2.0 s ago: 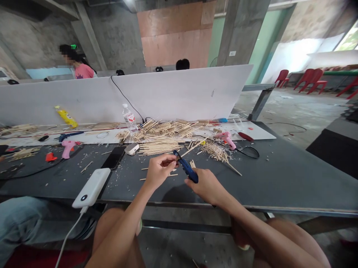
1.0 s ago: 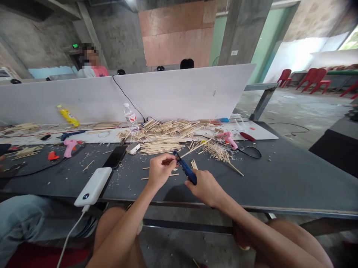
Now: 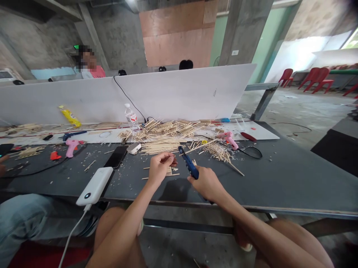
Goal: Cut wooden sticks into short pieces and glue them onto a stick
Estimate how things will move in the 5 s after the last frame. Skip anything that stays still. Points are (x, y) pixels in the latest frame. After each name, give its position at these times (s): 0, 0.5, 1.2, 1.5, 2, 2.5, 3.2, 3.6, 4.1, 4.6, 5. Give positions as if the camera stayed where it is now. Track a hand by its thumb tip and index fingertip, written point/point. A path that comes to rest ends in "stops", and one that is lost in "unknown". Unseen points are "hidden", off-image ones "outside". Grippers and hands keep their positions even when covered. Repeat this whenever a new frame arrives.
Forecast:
blue cutting pliers: (190, 165) (196, 168) (189, 179) (190, 189) (193, 168) (188, 169) stops
thin wooden stick: (199, 147) hidden hidden hidden (179, 158) stops
left hand: (174, 157)/(175, 158) (178, 160)/(181, 157) (180, 159)/(179, 168) (171, 153)/(173, 158) (177, 160)/(180, 162) (176, 162)/(179, 164) (175, 162)/(176, 169) (175, 162)/(175, 170) (174, 160)/(175, 168) stops
right hand: (191, 177)/(192, 177) (192, 182)/(193, 180) (202, 197)/(181, 194) (201, 220)/(182, 209) (193, 179)/(196, 181) (189, 180)/(193, 182) stops

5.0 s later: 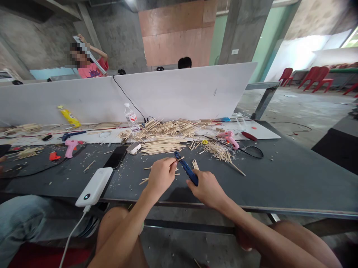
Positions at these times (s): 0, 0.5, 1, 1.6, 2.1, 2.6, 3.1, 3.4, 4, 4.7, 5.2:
blue cutting pliers: (188, 169) (188, 169) (188, 169) (188, 169) (187, 169) (188, 169) (187, 169) (187, 169) (191, 162) (189, 145) (183, 147)
thin wooden stick: (179, 159) (179, 160) (179, 160) (179, 161) (178, 159) (179, 159) (177, 160) (177, 161) (173, 161) (174, 172) (158, 171)
left hand: (176, 162)/(177, 167) (176, 163)/(178, 167) (176, 163)/(176, 170) (176, 163)/(175, 171) (175, 162)/(176, 169) (175, 162)/(178, 167) (174, 163)/(176, 168) (174, 163)/(176, 168) (174, 162)/(175, 166) (167, 150)/(163, 150) (148, 151)/(145, 151)
right hand: (189, 180)/(192, 182) (189, 181)/(193, 182) (189, 181)/(193, 181) (191, 183)/(193, 181) (189, 181)/(192, 181) (190, 180)/(193, 182) (189, 180)/(191, 181) (190, 183)/(191, 182) (193, 174)/(195, 176) (196, 155)/(196, 152) (188, 157)/(189, 153)

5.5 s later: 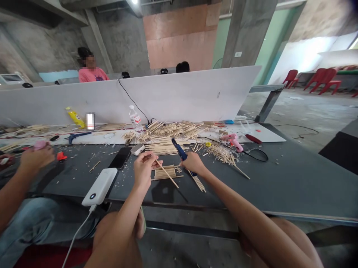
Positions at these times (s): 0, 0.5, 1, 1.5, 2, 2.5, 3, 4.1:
blue cutting pliers: (181, 151) (196, 157) (223, 160) (218, 163) (222, 163) (221, 163) (219, 162) (195, 161)
thin wooden stick: (167, 173) (179, 165) (215, 169) (210, 169) (214, 169) (213, 168) (202, 165) (159, 138)
left hand: (158, 154)/(153, 154) (168, 154)/(165, 154) (127, 151)/(127, 149) (135, 153)/(136, 151) (131, 154)/(120, 151) (132, 153)/(122, 149) (161, 150)/(162, 146) (165, 151)/(165, 148)
right hand: (183, 163)/(184, 161) (194, 172)/(195, 169) (229, 175)/(229, 173) (224, 176)/(223, 174) (227, 176)/(226, 173) (227, 176)/(226, 173) (216, 177)/(216, 174) (198, 174)/(200, 171)

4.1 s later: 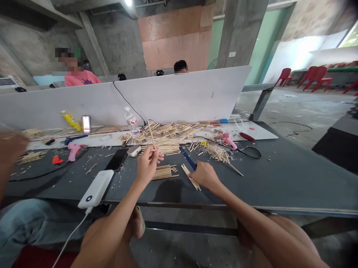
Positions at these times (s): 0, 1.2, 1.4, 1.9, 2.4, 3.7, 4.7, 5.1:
blue cutting pliers: (189, 160) (213, 152) (219, 149) (220, 147) (216, 148) (219, 146) (225, 147) (228, 148)
thin wooden stick: (152, 138) (203, 162) (207, 164) (206, 163) (204, 163) (202, 162) (208, 154) (209, 157)
left hand: (159, 151)/(159, 148) (204, 176)/(204, 179) (190, 168)/(190, 169) (171, 166)/(174, 168) (169, 165)/(172, 168) (181, 159)/(179, 157) (200, 173)/(199, 172) (202, 174)/(201, 176)
right hand: (192, 173)/(195, 170) (203, 162)/(205, 161) (208, 160)/(209, 159) (208, 157)/(209, 156) (206, 158)/(207, 158) (204, 156)/(206, 155) (207, 153)/(209, 155) (209, 154)/(212, 156)

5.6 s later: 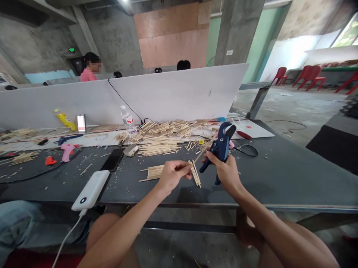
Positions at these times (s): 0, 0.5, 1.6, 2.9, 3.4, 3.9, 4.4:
blue cutting pliers: (222, 146) (194, 164) (189, 167) stops
thin wooden stick: (202, 153) (178, 152) (192, 149) stops
left hand: (193, 167)/(192, 167) (177, 155)/(172, 143) (180, 160)/(181, 159) stops
right hand: (206, 153)/(207, 153) (195, 176)/(197, 178) (191, 178)/(193, 181) stops

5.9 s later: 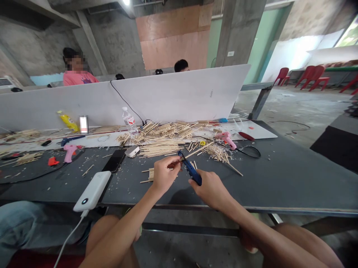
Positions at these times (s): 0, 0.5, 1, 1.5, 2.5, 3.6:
blue cutting pliers: (191, 170) (191, 169) (190, 169) (193, 165) (197, 181) (196, 164)
thin wooden stick: (197, 150) (198, 149) (198, 149) (201, 148) hidden (177, 154)
left hand: (181, 163)/(183, 159) (181, 162)/(182, 160) (180, 161)/(182, 161) (176, 158)/(178, 159) (179, 160)/(183, 164) (172, 159)/(177, 155)
right hand: (191, 179)/(195, 183) (192, 180)/(194, 182) (192, 182)/(194, 181) (193, 178)/(195, 179) (203, 197)/(190, 197) (196, 176)/(198, 177)

